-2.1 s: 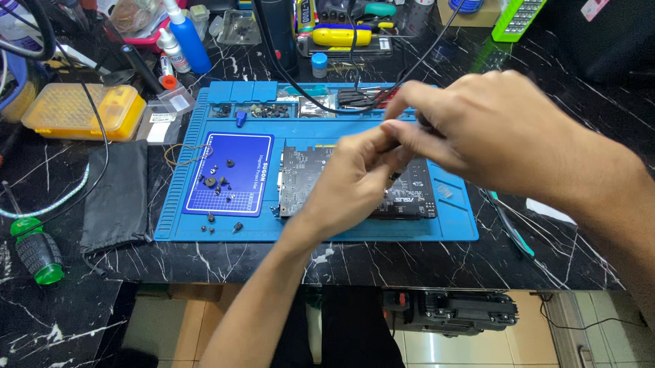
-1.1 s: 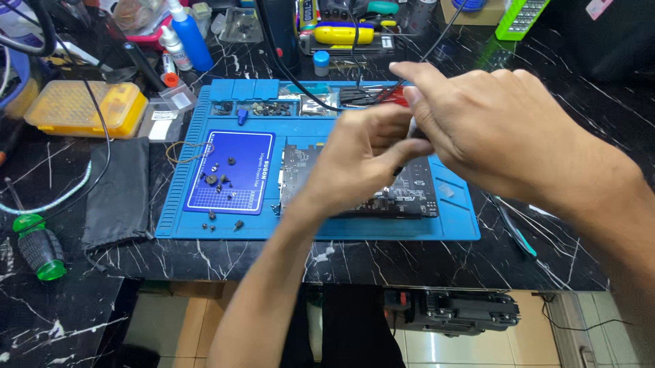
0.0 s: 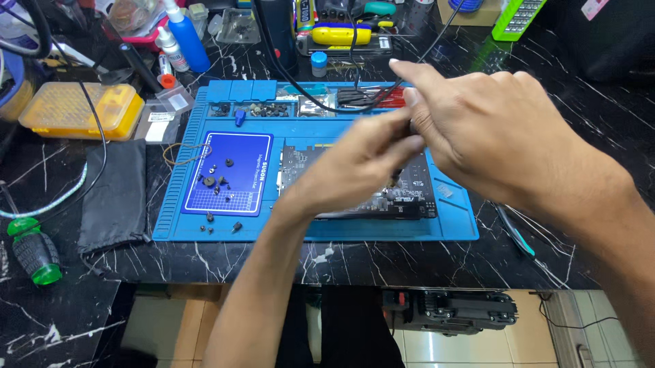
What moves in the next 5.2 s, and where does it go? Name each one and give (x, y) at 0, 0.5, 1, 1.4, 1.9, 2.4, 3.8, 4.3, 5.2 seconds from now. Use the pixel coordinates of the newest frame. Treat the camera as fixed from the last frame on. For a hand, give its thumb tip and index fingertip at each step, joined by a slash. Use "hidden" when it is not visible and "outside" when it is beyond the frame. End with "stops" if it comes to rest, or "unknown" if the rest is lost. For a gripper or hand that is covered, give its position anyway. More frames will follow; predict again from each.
grey and black precision screwdriver: (412, 138) (432, 146) (442, 145) (467, 139) (473, 164) (451, 150) (382, 121) (362, 108) (364, 103)
left hand: (430, 142)/(436, 141) (405, 197)/(397, 175) (394, 192)/(392, 183) (388, 179)/(385, 171) (370, 183)/(354, 171) (326, 173)/(321, 156) (378, 183)/(348, 152) (371, 173)/(330, 161) (367, 118)/(376, 108)
right hand: (417, 100)/(404, 54) (428, 141)/(431, 121) (449, 144)/(443, 124) (482, 135)/(479, 115) (501, 161)/(506, 147) (468, 148)/(475, 136) (387, 121)/(380, 100) (350, 94)/(350, 91) (357, 101)/(351, 86)

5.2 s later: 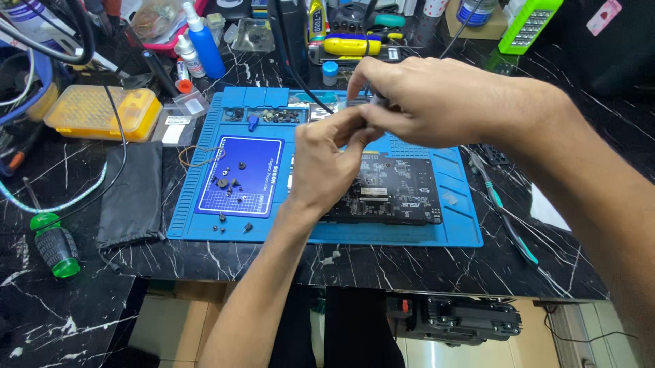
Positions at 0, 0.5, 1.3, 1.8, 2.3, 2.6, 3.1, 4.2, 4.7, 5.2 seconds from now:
grey and black precision screwdriver: (370, 114) (367, 114) (360, 106) (359, 107) (360, 114) (369, 107) (368, 105) (371, 119) stops
left hand: (373, 129)/(382, 118) (374, 122)/(368, 117) (368, 122)/(370, 115) (378, 113)/(385, 96) (380, 115)/(363, 89) (383, 122)/(379, 115) (385, 127)/(379, 120) (360, 168)/(353, 157) (360, 166)/(356, 158) (355, 159)/(354, 154)
right hand: (365, 112)/(359, 97) (350, 102)/(350, 89) (338, 113)/(350, 92) (352, 98)/(347, 75) (342, 95)/(358, 88) (351, 110)/(355, 88) (345, 108)/(353, 87) (361, 107)/(371, 97) (369, 118)/(370, 97) (385, 116)/(375, 100)

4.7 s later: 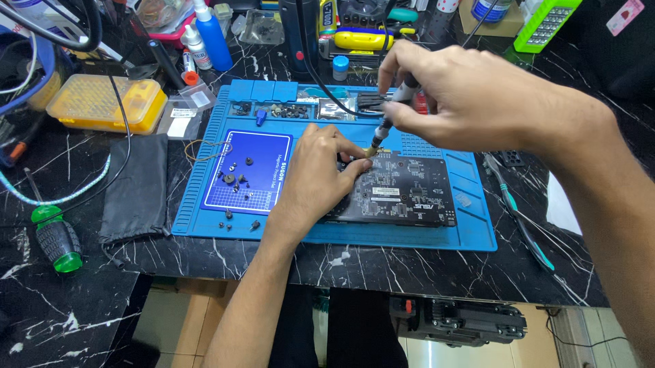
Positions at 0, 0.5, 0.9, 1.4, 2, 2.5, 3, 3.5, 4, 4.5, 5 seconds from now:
grey and black precision screwdriver: (393, 110) (395, 111) (471, 141) (473, 201) (531, 219) (524, 232) (496, 221) stops
left hand: (370, 163)/(366, 155) (366, 157)/(364, 151) (354, 164)/(350, 160) (384, 202)/(370, 196) (402, 207)/(449, 194) (436, 224)/(444, 173) (330, 187)/(311, 155) (331, 191)/(291, 164) (335, 193)/(302, 171) (334, 194)/(303, 164) (330, 192)/(303, 165)
right hand: (384, 114)/(385, 92) (402, 112)/(391, 95) (486, 151)/(487, 130) (494, 216)/(505, 204) (544, 230)/(564, 219) (509, 234)/(503, 216) (479, 218)/(492, 207) (434, 214)/(454, 195) (425, 205)/(449, 182) (428, 206)/(441, 183) (426, 207)/(444, 184)

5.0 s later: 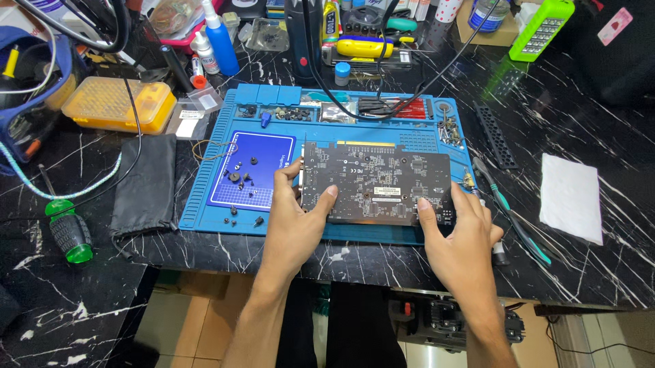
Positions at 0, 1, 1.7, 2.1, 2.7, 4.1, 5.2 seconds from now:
black ASUS graphics card: (376, 185) (377, 185) (379, 183) (382, 182) (387, 185) (390, 205) (392, 236)
left hand: (332, 187)/(307, 162) (334, 192)/(301, 164) (333, 192)/(303, 163) (333, 194)/(305, 172) (339, 193)/(306, 176) (340, 221)/(320, 183) (312, 218)/(322, 182)
right hand: (423, 204)/(442, 183) (413, 201)/(447, 178) (413, 199)/(440, 169) (419, 200)/(456, 170) (415, 207)/(455, 177) (435, 242)/(471, 221) (455, 281)/(472, 253)

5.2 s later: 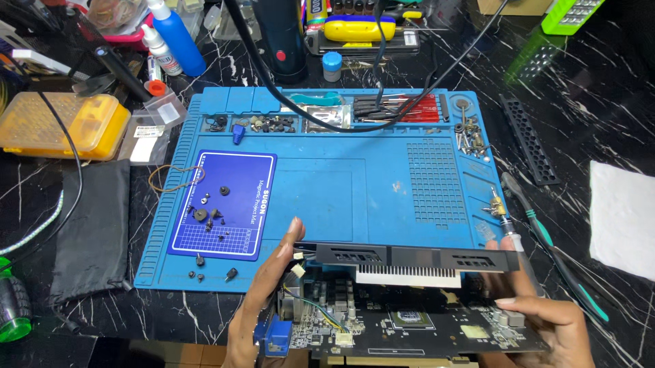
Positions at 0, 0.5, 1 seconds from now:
black ASUS graphics card: (397, 305) (406, 283) (388, 245)
left hand: (285, 301)/(302, 233) (294, 307)/(284, 219) (304, 250)/(278, 188)
right hand: (477, 339)/(499, 303) (515, 269)/(517, 291) (464, 254)/(484, 256)

